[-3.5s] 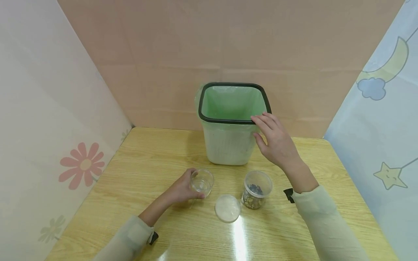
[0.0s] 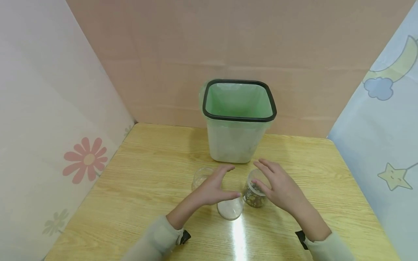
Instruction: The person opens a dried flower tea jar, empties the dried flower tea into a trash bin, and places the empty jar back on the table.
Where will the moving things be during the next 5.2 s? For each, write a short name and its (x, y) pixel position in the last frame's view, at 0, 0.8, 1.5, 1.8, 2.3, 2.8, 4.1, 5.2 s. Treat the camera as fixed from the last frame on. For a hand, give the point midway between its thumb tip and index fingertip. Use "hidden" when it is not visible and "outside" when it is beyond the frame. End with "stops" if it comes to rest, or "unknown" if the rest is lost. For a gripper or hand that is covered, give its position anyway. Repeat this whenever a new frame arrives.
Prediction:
lidded clear jar of dried flower tea: (258, 189) (258, 189) (255, 184) (250, 179) (244, 180) (242, 188) (241, 181) (243, 179)
left hand: (242, 181) (254, 189) (265, 196) (258, 187) (254, 185) (253, 193) (252, 187) (248, 182)
right hand: (259, 173) (253, 182) (251, 176) (248, 171) (240, 172) (236, 182) (241, 176) (243, 175)

